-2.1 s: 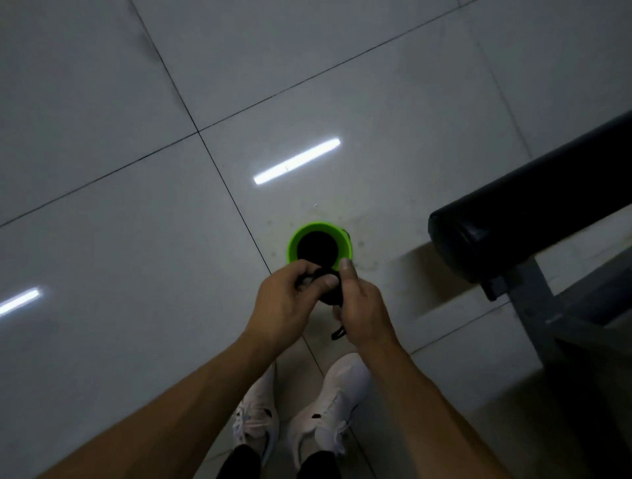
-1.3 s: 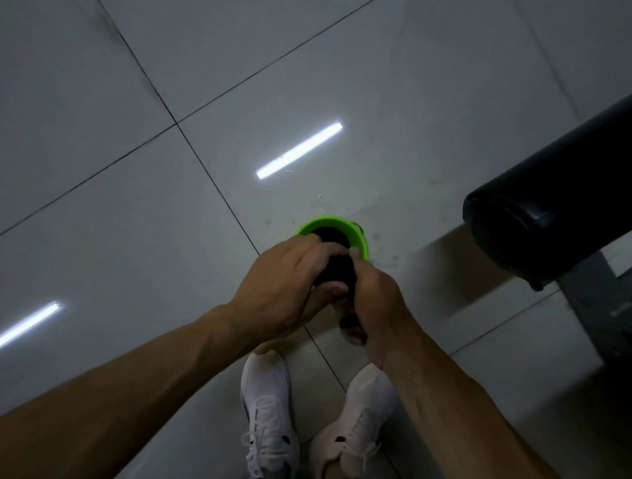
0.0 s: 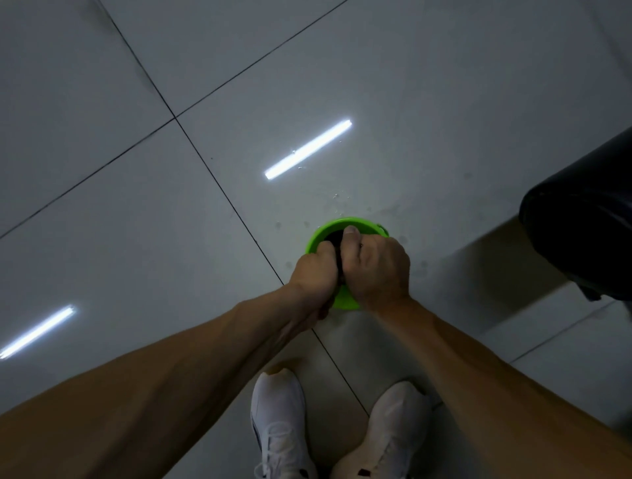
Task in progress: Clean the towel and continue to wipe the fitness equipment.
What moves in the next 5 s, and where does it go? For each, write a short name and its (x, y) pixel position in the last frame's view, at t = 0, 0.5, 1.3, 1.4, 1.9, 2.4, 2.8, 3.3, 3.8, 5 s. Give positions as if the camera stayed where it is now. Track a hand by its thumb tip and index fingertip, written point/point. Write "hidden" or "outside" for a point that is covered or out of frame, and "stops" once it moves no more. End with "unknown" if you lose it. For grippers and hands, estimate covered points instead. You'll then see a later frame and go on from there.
small black towel: (338, 251) (362, 260) hidden hidden hidden hidden hidden hidden hidden hidden
left hand: (322, 245)/(336, 276) (347, 247)/(349, 266) unknown
right hand: (354, 226)/(353, 257) (377, 236)/(375, 262) unknown

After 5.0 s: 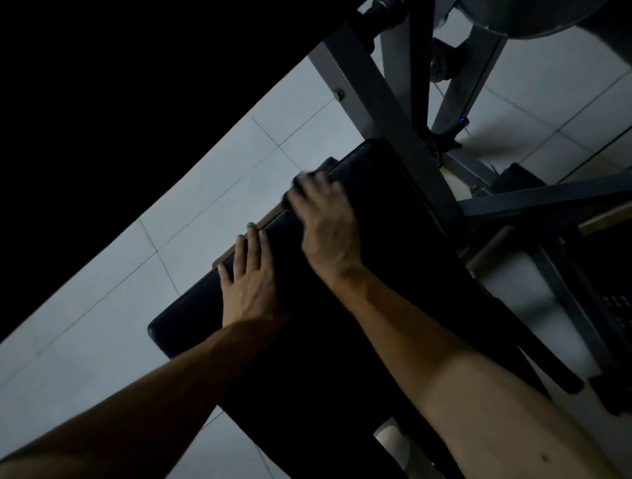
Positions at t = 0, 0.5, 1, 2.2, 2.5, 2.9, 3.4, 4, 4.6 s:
small black towel: (299, 190) (307, 187) (342, 209) (353, 306) (430, 243) (444, 270) (450, 300) (489, 352) (519, 385)
left hand: (309, 304)/(257, 228) (307, 306)/(255, 229) (308, 309)/(254, 231) (333, 308)/(305, 249) (357, 337)/(307, 250) (361, 327)/(310, 251) (390, 358)/(358, 282) (391, 360)/(357, 282) (424, 377)/(418, 298)
right hand: (308, 212)/(293, 184) (327, 220)/(305, 188) (349, 241)/(328, 205) (359, 328)/(342, 301) (439, 256)/(435, 220) (433, 276)/(427, 245) (436, 314)/(437, 278) (462, 359)/(476, 328) (511, 369)/(526, 360)

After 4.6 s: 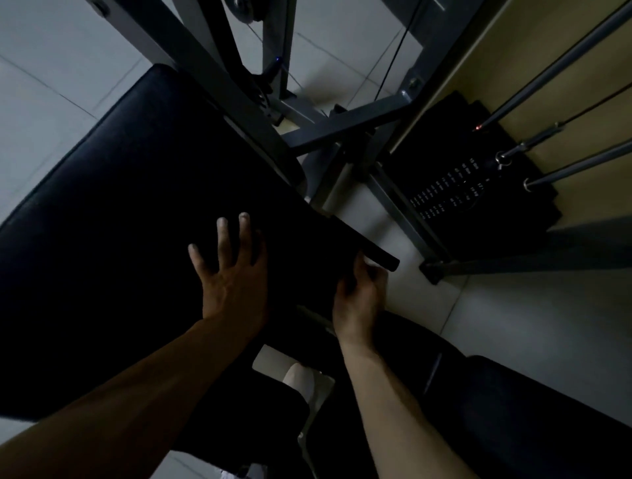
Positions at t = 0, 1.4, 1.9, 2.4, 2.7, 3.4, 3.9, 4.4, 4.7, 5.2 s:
small black towel: (353, 275) hidden (260, 265) (224, 225) (200, 210) (28, 256) outside (153, 118) (32, 313) (91, 261)
left hand: (280, 298)/(256, 228) (276, 293)/(258, 230) (199, 315)/(158, 250) (125, 307)/(24, 228) (124, 310)/(22, 227) (81, 328)/outside (80, 329)/outside (80, 328)/outside (24, 327)/outside (82, 329)/outside

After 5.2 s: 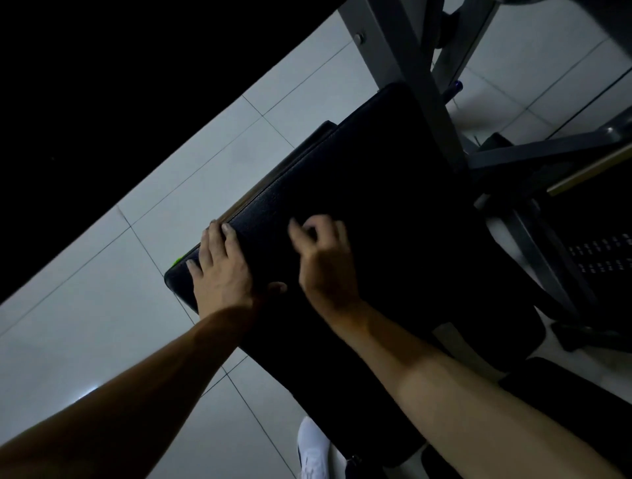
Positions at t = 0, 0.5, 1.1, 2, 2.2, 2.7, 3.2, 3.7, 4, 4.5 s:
small black towel: (310, 233) (373, 223) (394, 246) (396, 311) (485, 287) (464, 321) (362, 373) (266, 269) (309, 226) (254, 232)
left hand: (283, 285)/(221, 222) (305, 311)/(260, 252) (307, 314)/(264, 253) (330, 361)/(300, 288) (329, 363)/(301, 288) (325, 367)/(301, 289) (288, 348)/(268, 291) (243, 319)/(164, 270) (244, 316)/(167, 267) (244, 317)/(178, 287)
right hand: (308, 248)/(295, 220) (364, 240)/(358, 215) (381, 250)/(378, 230) (387, 316)/(379, 296) (473, 286)/(476, 275) (455, 311)/(458, 302) (343, 380)/(348, 349) (250, 280)/(252, 256) (293, 237)/(292, 217) (252, 248)/(241, 237)

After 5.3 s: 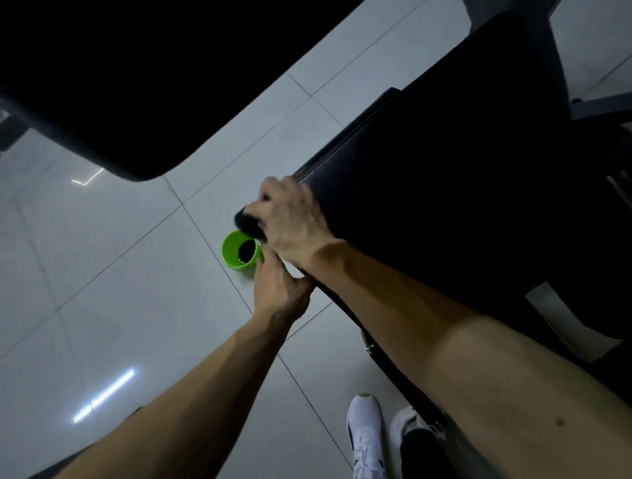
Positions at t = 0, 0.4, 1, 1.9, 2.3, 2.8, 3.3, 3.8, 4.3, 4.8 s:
small black towel: (250, 223) (330, 295) (334, 312) (423, 222) (438, 356) (454, 392) (473, 373) (474, 351) (485, 343) (517, 372)
left hand: (324, 269)/(281, 232) (267, 269)/(277, 251) (276, 242)/(282, 244) (352, 307)/(337, 250) (380, 331)/(384, 278) (399, 333)/(386, 282) (434, 370)/(454, 315) (429, 368)/(457, 317) (424, 372)/(454, 316) (422, 369)/(456, 316)
right hand: (257, 217)/(246, 212) (343, 291)/(325, 285) (353, 312)/(336, 304) (427, 236)/(415, 214) (447, 376)/(426, 353) (465, 407)/(444, 380) (459, 367)/(458, 348) (474, 356)/(468, 331) (484, 351)/(476, 329) (510, 381)/(513, 351)

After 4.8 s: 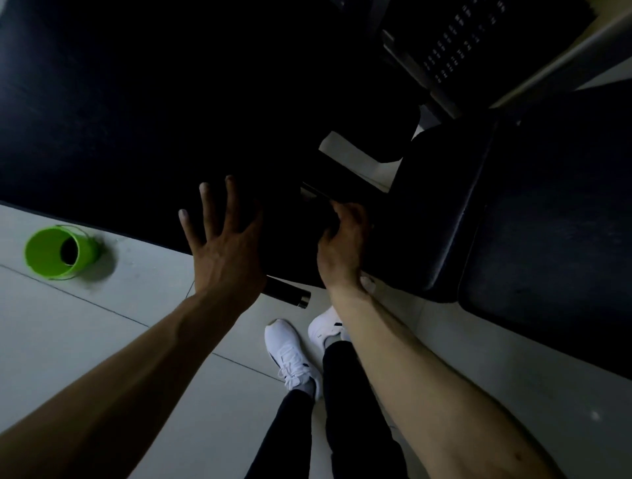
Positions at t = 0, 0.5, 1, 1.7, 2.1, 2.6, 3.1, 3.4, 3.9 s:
small black towel: (336, 219) (312, 269) (271, 262) (202, 240) (20, 279) outside outside (107, 229) (86, 232)
left hand: (260, 259)/(259, 190) (228, 258)/(231, 202) (171, 291)/(138, 234) (93, 270)/(110, 259) outside outside outside (120, 235)/(102, 223) (112, 235)/(68, 229)
right hand: (333, 229)/(327, 203) (305, 275)/(305, 250) (271, 271)/(256, 246) (193, 249)/(178, 227) (15, 225)/outside (83, 220)/(29, 133) (114, 201)/(12, 150) (115, 200)/(19, 152) (240, 240)/(179, 211)

